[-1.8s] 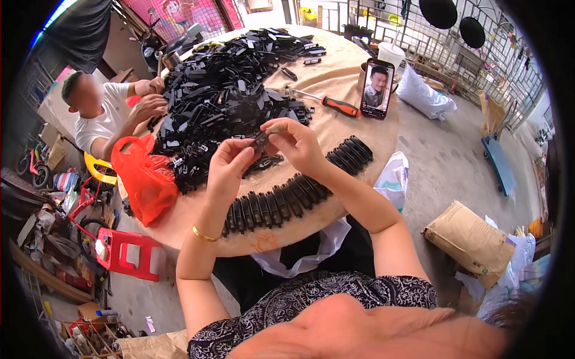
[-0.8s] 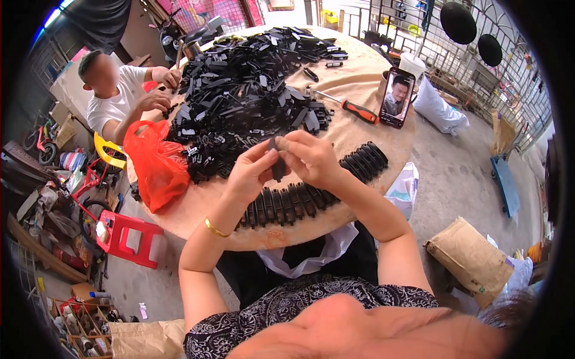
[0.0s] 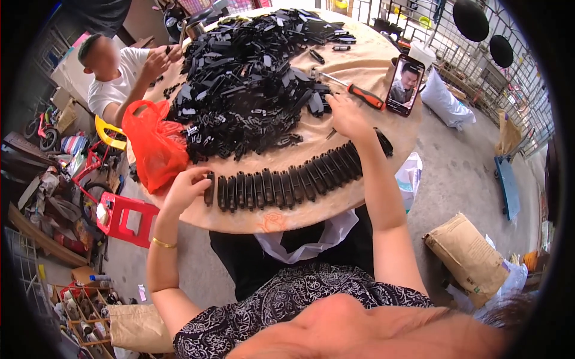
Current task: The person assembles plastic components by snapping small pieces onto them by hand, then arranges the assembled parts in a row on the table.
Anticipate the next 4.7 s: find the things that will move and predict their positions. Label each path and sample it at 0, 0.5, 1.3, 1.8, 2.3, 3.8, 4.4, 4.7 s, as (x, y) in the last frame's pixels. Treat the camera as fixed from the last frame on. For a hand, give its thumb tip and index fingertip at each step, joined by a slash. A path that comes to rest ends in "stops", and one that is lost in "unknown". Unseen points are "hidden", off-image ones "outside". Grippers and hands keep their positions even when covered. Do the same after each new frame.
black oblong plastic component: hidden hidden (311, 93) (288, 126) (280, 128) (206, 193) hidden hidden
left hand: (208, 182)/(210, 173) (215, 173)/(212, 165) (303, 92)/(297, 90) (278, 117)/(289, 109) (269, 121)/(278, 110) (205, 183)/(205, 175) (300, 116)/(311, 110) (312, 110)/(315, 103)
right hand: (336, 110)/(330, 97) (333, 112)/(332, 113) (324, 94)/(326, 91) (306, 107)/(305, 106) (287, 130)/(281, 117) (326, 118)/(334, 114) (331, 93)/(335, 92) (330, 92)/(331, 91)

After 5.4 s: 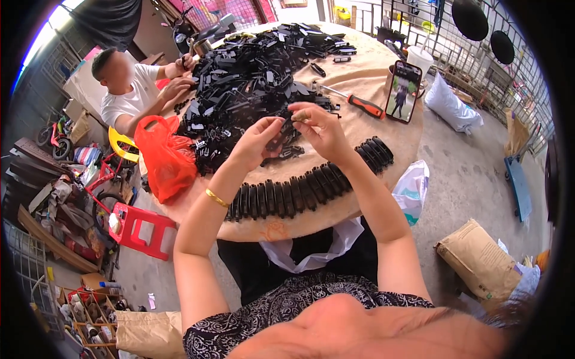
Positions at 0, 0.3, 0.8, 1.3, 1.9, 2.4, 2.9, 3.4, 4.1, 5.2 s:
black oblong plastic component: (285, 131) (283, 130) (273, 137) (284, 145) (273, 143) (194, 191) (208, 202) stops
black oblong plastic component: hidden hidden hidden hidden hidden hidden hidden (281, 141) (284, 154) (275, 154)
left hand: (276, 119)/(284, 122) (262, 113)/(276, 123) (263, 128)/(273, 127) (276, 131)/(289, 133) (268, 130)/(280, 134) (194, 178)/(198, 178) (208, 185)/(207, 179) (285, 138)/(282, 127) (282, 140)/(294, 137) (274, 137)/(281, 130)
right hand: (297, 122)/(296, 115) (295, 131)/(295, 125) (290, 135)/(289, 128) (295, 130)/(297, 126) (280, 148)/(281, 133) (334, 117)/(330, 112) (332, 113)/(331, 109) (306, 115)/(302, 107) (326, 117)/(327, 116) (316, 131)/(316, 131)

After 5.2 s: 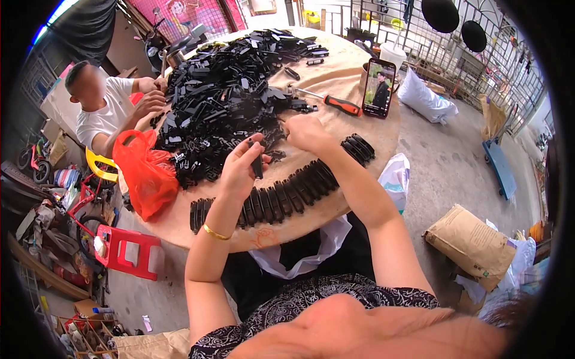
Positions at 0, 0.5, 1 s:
left hand: (255, 143)/(261, 136) (243, 140)/(256, 138) (244, 138)/(257, 135)
right hand: (295, 134)/(294, 134) (290, 139)/(288, 137) (274, 128)/(269, 122)

